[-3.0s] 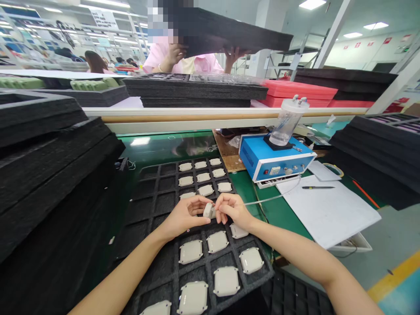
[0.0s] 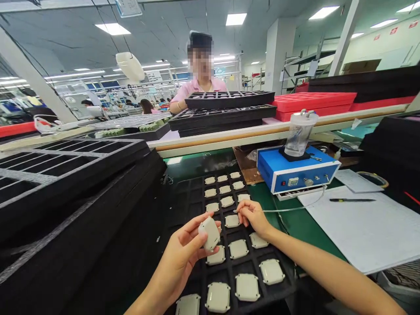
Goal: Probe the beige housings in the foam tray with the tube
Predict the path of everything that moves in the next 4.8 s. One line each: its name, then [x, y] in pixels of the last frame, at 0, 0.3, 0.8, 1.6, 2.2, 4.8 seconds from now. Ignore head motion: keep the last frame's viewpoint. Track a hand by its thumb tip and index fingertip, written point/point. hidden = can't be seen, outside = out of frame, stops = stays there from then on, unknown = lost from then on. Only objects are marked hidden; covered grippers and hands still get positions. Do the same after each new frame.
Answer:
beige housing: [209, 234] [186, 252] [174, 259] [192, 258] [182, 261] [192, 265]
clear probe tube: [282, 210] [281, 211] [280, 211] [278, 210] [281, 210] [276, 203]
left hand: [209, 227]/[212, 214] [186, 252]/[188, 231] [178, 263]/[172, 247] [189, 265]/[188, 247] [191, 252]/[193, 249] unknown

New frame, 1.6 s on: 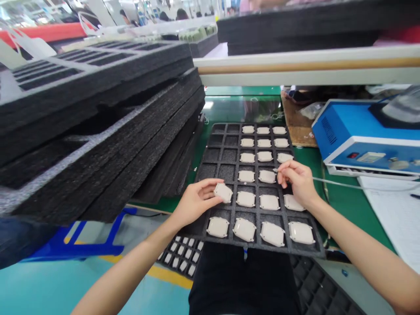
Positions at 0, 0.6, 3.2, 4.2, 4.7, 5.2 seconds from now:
beige housing: [223, 192] [214, 191] [224, 198] stops
clear probe tube: [341, 184] [342, 185] [330, 174] [326, 174] [337, 179] [347, 185]
empty black foam trays: [92, 70] [92, 70] hidden outside hidden hidden
left hand: [224, 198]/[222, 183] [226, 188]/[226, 186] unknown

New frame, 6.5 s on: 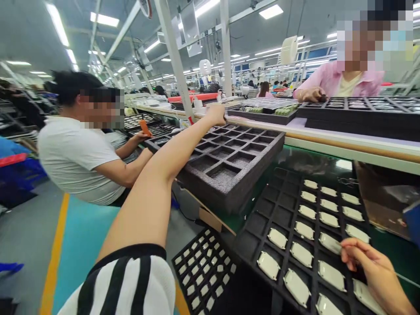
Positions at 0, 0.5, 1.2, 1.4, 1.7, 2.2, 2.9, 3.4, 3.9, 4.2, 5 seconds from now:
clear probe tube: [406, 278] outside outside outside outside outside outside outside outside outside [419, 281]
purple housing: hidden hidden [338, 235] [333, 231] [321, 226] [324, 230] [318, 256] [328, 228] [335, 235] [337, 242] [337, 242]
right hand: [345, 244]/[343, 246] [352, 247]/[347, 246] [360, 247]/[357, 248] [358, 245]/[357, 247] [356, 242]/[354, 247] [353, 244]/[351, 246] [350, 243]/[349, 246] [353, 245]/[350, 247] [358, 248]/[356, 248] [358, 249]/[358, 251] [352, 244]/[354, 249]

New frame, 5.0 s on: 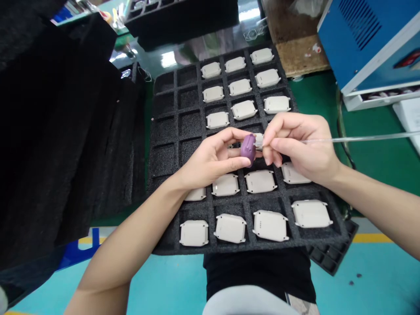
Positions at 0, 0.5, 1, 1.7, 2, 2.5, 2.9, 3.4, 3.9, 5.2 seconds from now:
clear probe tube: [361, 138] [358, 139] [355, 139] [358, 136] [405, 130] [419, 127] [417, 127] [418, 127] [417, 129] [413, 132]

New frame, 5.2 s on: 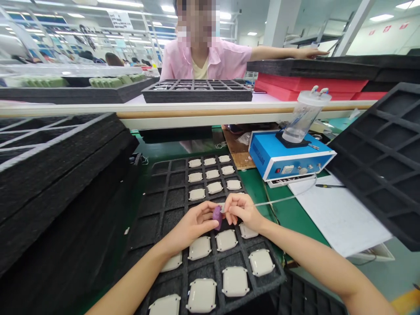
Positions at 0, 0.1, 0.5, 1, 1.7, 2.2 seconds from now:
purple housing: [217, 217] [218, 216] [217, 217] [218, 216] [218, 217] [211, 206]
left hand: [223, 223]/[224, 211] [223, 223]/[223, 211] [223, 222]/[223, 211] [222, 222]/[223, 211] [221, 222]/[223, 211] [212, 205]/[216, 201]

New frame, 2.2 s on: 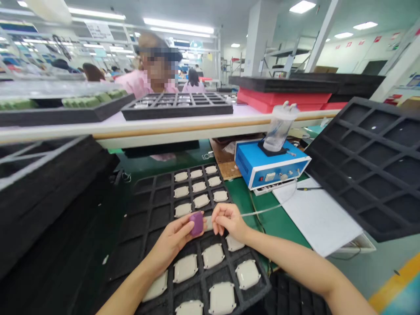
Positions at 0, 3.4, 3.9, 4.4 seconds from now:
clear probe tube: [262, 211] hidden [265, 206] [242, 211]
left hand: [197, 222]/[202, 217] [289, 70]/[283, 69] [213, 84]/[203, 79] [194, 102]/[183, 98]

